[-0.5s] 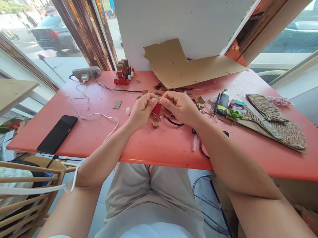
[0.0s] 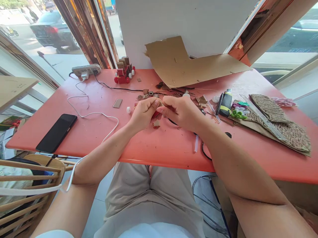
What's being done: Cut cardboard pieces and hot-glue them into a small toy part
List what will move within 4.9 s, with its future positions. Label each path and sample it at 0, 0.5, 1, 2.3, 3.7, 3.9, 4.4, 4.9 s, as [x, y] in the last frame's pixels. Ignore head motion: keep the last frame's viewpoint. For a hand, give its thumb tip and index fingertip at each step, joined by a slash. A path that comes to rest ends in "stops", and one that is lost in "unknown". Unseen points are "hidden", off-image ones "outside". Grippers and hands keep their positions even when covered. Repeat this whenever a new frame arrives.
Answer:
plain red and brown cardboard piece: [158, 111] [156, 107] [157, 106] [161, 100] [161, 103] [163, 102] [161, 101] [159, 103]
left hand: [172, 95]/[156, 113] [169, 92]/[158, 103] [169, 98]/[155, 97] [159, 100]/[155, 99] [160, 101]/[154, 99] [166, 96]/[159, 100] [169, 101]/[159, 101] [162, 100]/[156, 102]
right hand: [150, 107]/[171, 111] [155, 106]/[157, 102] [151, 110]/[159, 105] [160, 102]/[161, 100] [162, 102]/[160, 99] [163, 99]/[160, 100] [156, 101]/[161, 102] [156, 102]/[158, 103]

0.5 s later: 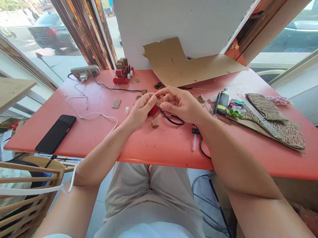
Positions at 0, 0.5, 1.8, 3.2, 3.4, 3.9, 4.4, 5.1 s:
plain red and brown cardboard piece: [155, 107] [155, 106] [159, 100] stops
left hand: [166, 92]/[156, 103] [167, 98]/[153, 97] [157, 100]/[154, 99] [158, 100]/[152, 99] [164, 96]/[158, 100] [167, 101]/[157, 101] [160, 100]/[154, 102] [161, 99]/[149, 101]
right hand: [153, 106]/[155, 102] [149, 110]/[157, 105] [158, 102]/[159, 99] [160, 101]/[158, 99] [161, 99]/[159, 100] [154, 101]/[159, 102] [154, 102]/[156, 102] [152, 110]/[161, 102]

